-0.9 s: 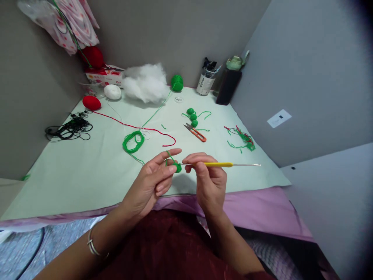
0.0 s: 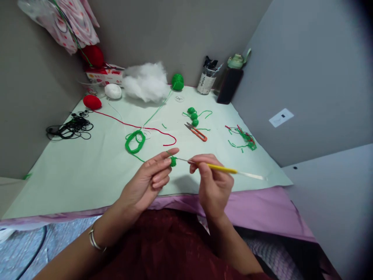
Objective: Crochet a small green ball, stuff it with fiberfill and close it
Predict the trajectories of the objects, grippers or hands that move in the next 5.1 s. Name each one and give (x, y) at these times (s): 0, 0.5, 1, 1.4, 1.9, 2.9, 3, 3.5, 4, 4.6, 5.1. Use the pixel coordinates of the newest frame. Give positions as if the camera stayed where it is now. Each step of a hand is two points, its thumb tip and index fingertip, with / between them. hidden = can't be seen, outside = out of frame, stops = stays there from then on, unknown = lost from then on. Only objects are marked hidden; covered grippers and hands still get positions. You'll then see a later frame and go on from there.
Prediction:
yellow-handled crochet hook: (220, 169) (215, 159) (218, 181) (224, 167) (211, 189) (212, 165) (213, 165) (221, 173) (221, 165) (220, 164) (214, 167)
small green crochet piece: (173, 162) (178, 167) (176, 167) (176, 166) (175, 167) (179, 168) (180, 168) (175, 169) (177, 167) (177, 167) (182, 169)
left hand: (178, 161)/(181, 153) (181, 166)/(181, 153) (179, 168)/(180, 153) (181, 167)/(181, 152) (180, 169)/(182, 155) (181, 165)/(181, 150) (183, 166)/(183, 152) (178, 169)/(180, 155) (180, 165)/(181, 150) (180, 165)/(181, 151) (185, 168)/(183, 151)
right hand: (197, 163)/(188, 160) (202, 158)/(191, 162) (193, 173)/(183, 172) (202, 164)/(190, 166) (187, 176)/(177, 172) (195, 161)/(187, 162) (192, 161)/(186, 160) (194, 169)/(184, 169) (202, 163)/(193, 164) (201, 161)/(192, 163) (193, 162)/(185, 162)

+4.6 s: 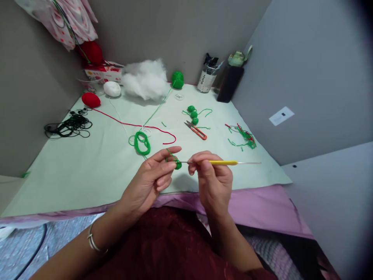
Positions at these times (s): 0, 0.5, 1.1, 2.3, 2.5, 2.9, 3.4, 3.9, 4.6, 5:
yellow-handled crochet hook: (220, 163) (215, 165) (219, 179) (212, 163) (215, 158) (224, 166) (224, 164) (226, 167) (216, 157) (218, 159)
left hand: (180, 163)/(181, 150) (185, 166)/(184, 150) (180, 167)/(181, 154) (184, 165)/(183, 151) (184, 166)/(184, 153) (181, 170)/(182, 157) (182, 162)/(183, 147) (181, 161)/(183, 148) (184, 164)/(187, 149) (188, 166)/(185, 148)
right hand: (201, 159)/(192, 161) (193, 160)/(185, 160) (192, 171)/(182, 171) (192, 159)/(184, 160) (202, 156)/(193, 159) (201, 164)/(191, 164) (205, 162)/(194, 164) (202, 162)/(194, 160) (206, 155)/(197, 160) (207, 156)/(196, 160)

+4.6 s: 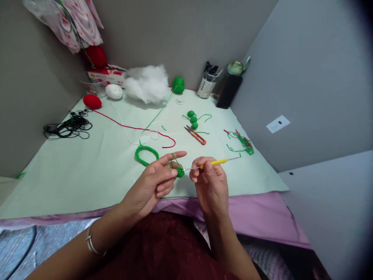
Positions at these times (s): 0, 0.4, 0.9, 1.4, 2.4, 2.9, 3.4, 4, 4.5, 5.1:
yellow-handled crochet hook: (214, 163) (217, 165) (225, 179) (218, 173) (213, 164) (214, 167) (220, 183) (224, 178) (203, 191) (214, 162)
right hand: (205, 161)/(196, 165) (205, 162)/(195, 165) (200, 174)/(189, 172) (199, 169)/(190, 169) (205, 160)/(197, 165) (202, 164)/(194, 167) (195, 177)/(185, 177) (200, 170)/(191, 170) (187, 173)/(180, 168) (202, 160)/(194, 164)

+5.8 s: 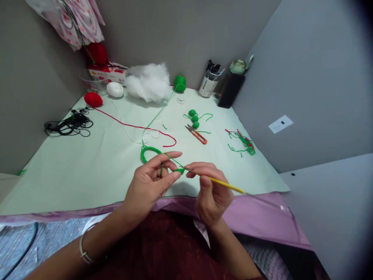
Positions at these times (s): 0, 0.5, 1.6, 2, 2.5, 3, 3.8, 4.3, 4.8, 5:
yellow-handled crochet hook: (227, 186) (225, 173) (219, 166) (216, 171) (223, 171) (216, 163) (222, 195) (220, 190) (218, 171) (216, 176)
small green crochet piece: (180, 171) (178, 172) (178, 170) (182, 172) (173, 165) (178, 172) (176, 169) (175, 168) (180, 172) (179, 171)
loose coil of green yarn: (152, 156) (152, 156) (152, 156) (152, 156) (152, 156) (152, 156) (152, 156) (152, 156) (163, 156) (162, 156)
left hand: (183, 173)/(181, 156) (181, 171)/(182, 156) (180, 167)/(180, 151) (183, 171)/(186, 157) (178, 164)/(179, 154) (181, 170)/(183, 157) (179, 169)/(179, 156) (177, 172)/(178, 159) (183, 170)/(185, 156) (185, 171)/(183, 149)
right hand: (196, 177)/(186, 175) (203, 169)/(194, 171) (204, 164)/(196, 167) (196, 166)/(187, 167) (199, 166)/(192, 165) (203, 162)/(193, 166) (193, 181)/(184, 176) (190, 179)/(181, 175) (198, 168)/(188, 169) (193, 170)/(183, 170)

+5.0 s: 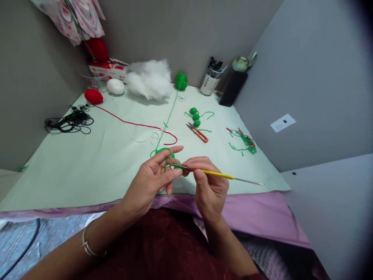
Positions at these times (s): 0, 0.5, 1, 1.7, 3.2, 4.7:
yellow-handled crochet hook: (218, 174) (216, 171) (217, 172) (216, 161) (224, 168) (199, 200)
small green crochet piece: (181, 169) (181, 171) (175, 163) (179, 168) (177, 170) (176, 162)
left hand: (187, 169)/(185, 147) (187, 171)/(186, 154) (183, 163)/(179, 144) (180, 166)/(183, 153) (179, 171)/(183, 156) (182, 162)/(184, 152)
right hand: (195, 168)/(185, 168) (194, 166)/(187, 165) (193, 166)/(184, 164) (201, 159)/(193, 162) (202, 165)/(192, 168) (182, 173)/(175, 167)

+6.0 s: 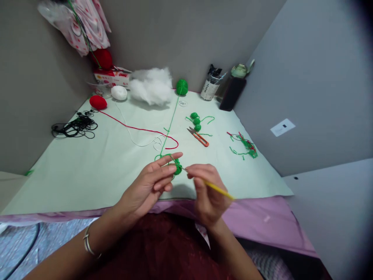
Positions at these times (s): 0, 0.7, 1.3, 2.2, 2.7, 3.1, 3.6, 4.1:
yellow-handled crochet hook: (219, 190) (221, 169) (221, 167) (197, 206) (218, 166) (224, 174) (223, 173) (225, 179)
left hand: (182, 166)/(184, 156) (183, 167)/(185, 155) (182, 174)/(185, 162) (182, 166)/(185, 155) (181, 171)/(186, 160) (181, 173)/(182, 161) (182, 169)/(183, 155) (181, 165)/(184, 156)
right hand: (192, 177)/(183, 171) (201, 165)/(193, 167) (201, 166)/(192, 169) (184, 177)/(176, 171) (201, 163)/(192, 165) (199, 171)/(188, 171) (202, 167)/(192, 169) (198, 171)/(191, 167)

